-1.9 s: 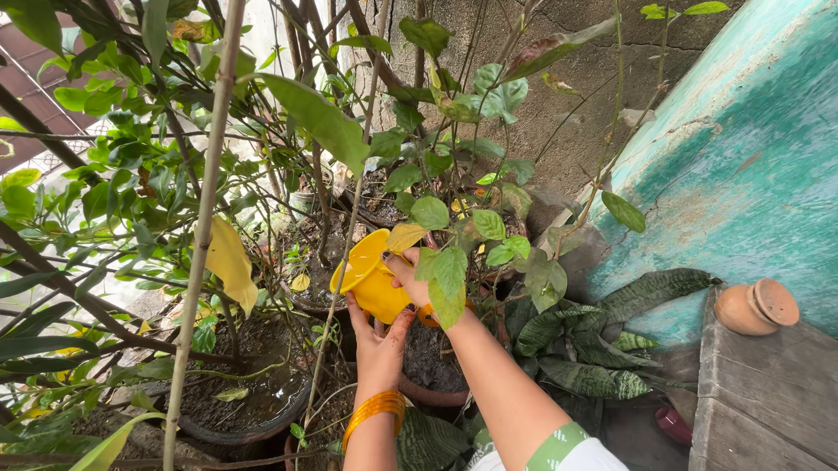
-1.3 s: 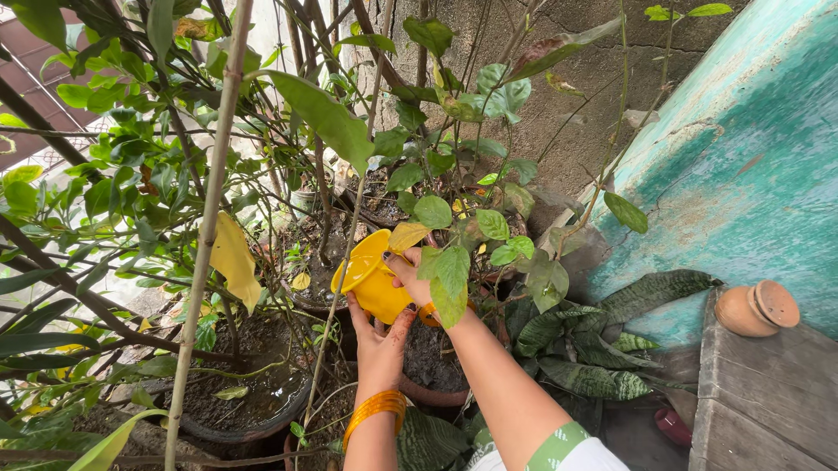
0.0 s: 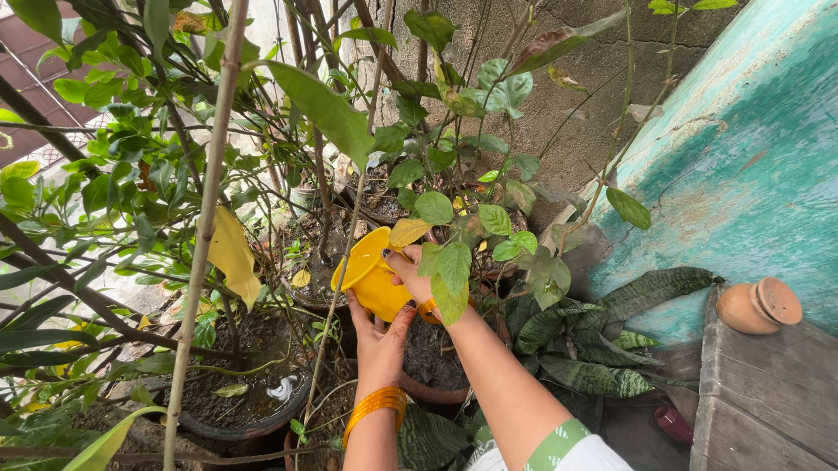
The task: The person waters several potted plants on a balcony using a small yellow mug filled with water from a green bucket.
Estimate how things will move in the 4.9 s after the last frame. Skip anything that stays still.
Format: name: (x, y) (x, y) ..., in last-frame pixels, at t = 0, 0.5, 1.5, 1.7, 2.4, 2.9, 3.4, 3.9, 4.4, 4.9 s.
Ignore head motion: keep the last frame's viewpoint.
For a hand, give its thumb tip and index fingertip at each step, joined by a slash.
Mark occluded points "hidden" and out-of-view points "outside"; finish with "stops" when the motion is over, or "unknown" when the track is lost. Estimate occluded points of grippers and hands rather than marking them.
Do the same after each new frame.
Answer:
small yellow mug: (375, 276) (370, 277) (373, 273) (367, 263) (365, 279) (363, 271) (363, 274) (358, 271) (373, 274) (379, 269)
left hand: (409, 310)/(351, 289) (408, 310)/(349, 293) (435, 393)/(413, 363) (436, 398)/(417, 368) (404, 383)/(392, 362) (373, 340)/(362, 315) (368, 283)/(358, 282) (392, 309)/(343, 289) (390, 301)/(344, 289) (411, 305)/(360, 289)

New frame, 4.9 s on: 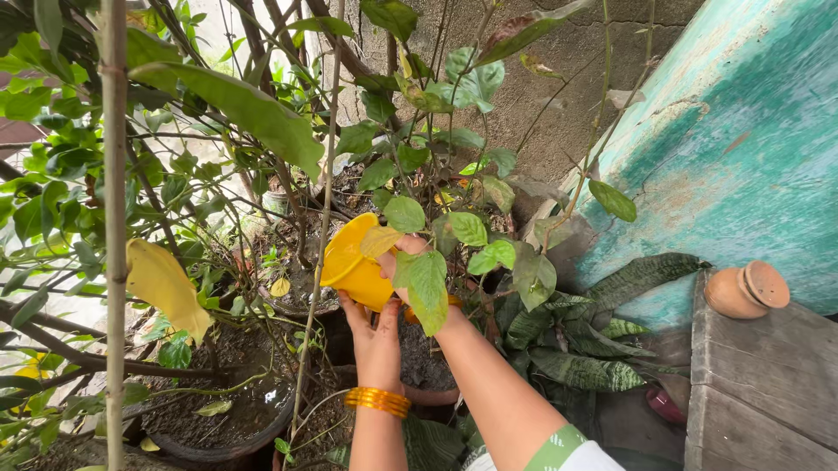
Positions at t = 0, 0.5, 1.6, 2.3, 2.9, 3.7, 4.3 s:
right hand: (375, 251)/(369, 243) (368, 251)/(366, 242) (368, 254)/(369, 247) (369, 256)/(367, 249) (365, 256)/(372, 263) stops

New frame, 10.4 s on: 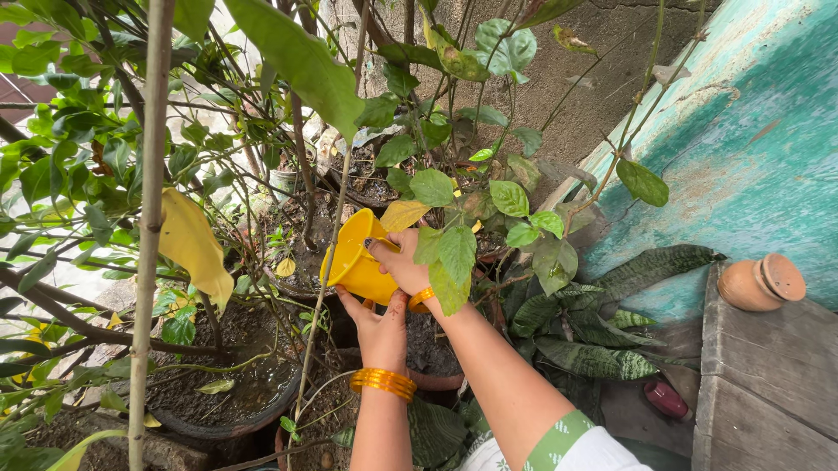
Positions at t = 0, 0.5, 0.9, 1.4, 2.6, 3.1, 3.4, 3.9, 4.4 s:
small yellow mug: (361, 259) (362, 260) (362, 260) (362, 261) (366, 253) (378, 247) (381, 224) (345, 200) (345, 203)
left hand: (403, 291)/(339, 284) (402, 291)/(339, 284) (403, 292)/(336, 284) (404, 292)/(336, 284) (407, 285)/(339, 271) (425, 299)/(356, 268) (428, 314)/(366, 286) (432, 297)/(361, 257) (417, 298)/(339, 259)
right hand: (369, 243)/(381, 260) (370, 244)/(377, 256) (370, 244)/(383, 263) (371, 245)/(383, 264) (374, 232)/(378, 233) (390, 223)/(392, 227) (405, 188)/(406, 205) (349, 152)/(369, 174) (367, 161)/(388, 190)

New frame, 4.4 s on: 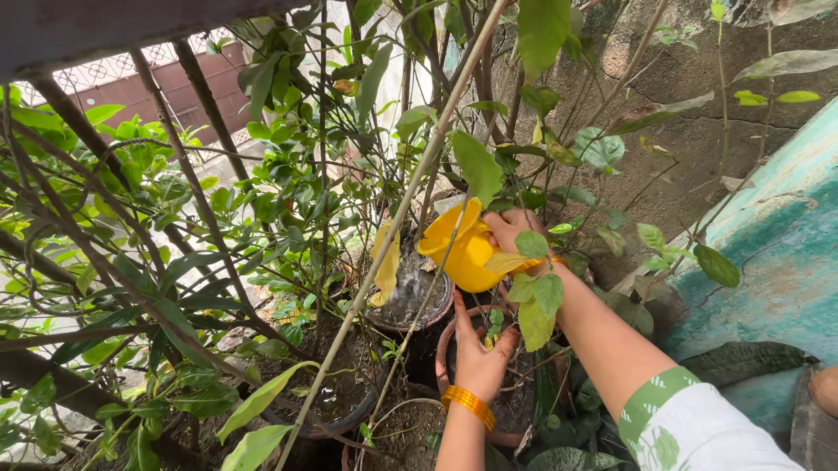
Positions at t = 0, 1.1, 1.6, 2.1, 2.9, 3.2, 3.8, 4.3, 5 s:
small yellow mug: (462, 247) (473, 269) (457, 262) (474, 277) (485, 281) (499, 305) (490, 283) (507, 301) (485, 277)
left hand: (514, 333)/(451, 290) (505, 333)/(454, 291) (501, 327)/(444, 291) (500, 329)/(444, 289) (500, 337)/(446, 299) (504, 337)/(450, 304) (525, 359)/(464, 318) (536, 356)/(487, 315) (517, 347)/(475, 306)
right hand: (487, 218)/(498, 243) (496, 244)/(494, 253) (471, 232)/(486, 252) (485, 243)/(485, 258) (524, 256)/(517, 263) (536, 261)/(531, 268) (525, 263)/(519, 257) (546, 285)/(535, 301) (496, 276)/(502, 265)

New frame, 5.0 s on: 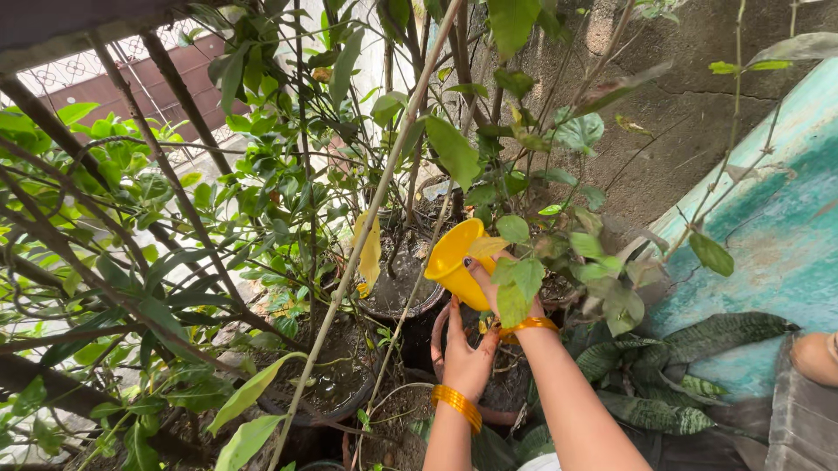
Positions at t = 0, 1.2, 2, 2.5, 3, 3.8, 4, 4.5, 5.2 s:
small yellow mug: (462, 264) (464, 273) (478, 341) (581, 398) (678, 379) (664, 209) (677, 210) (735, 335) (639, 415)
left hand: (496, 329)/(455, 293) (487, 319)/(439, 290) (499, 388)/(438, 337) (578, 444)/(523, 376) (625, 425)/(549, 354) (649, 209)/(627, 213) (642, 225)/(604, 213) (594, 320)/(590, 321) (559, 433)/(563, 426)
right hand: (471, 263)/(478, 251) (476, 265)/(480, 259) (519, 329)/(512, 345) (613, 380)/(611, 397) (719, 356)/(708, 371) (681, 168)/(691, 177) (706, 167)/(704, 186) (779, 290)/(773, 320) (694, 383)/(687, 405)

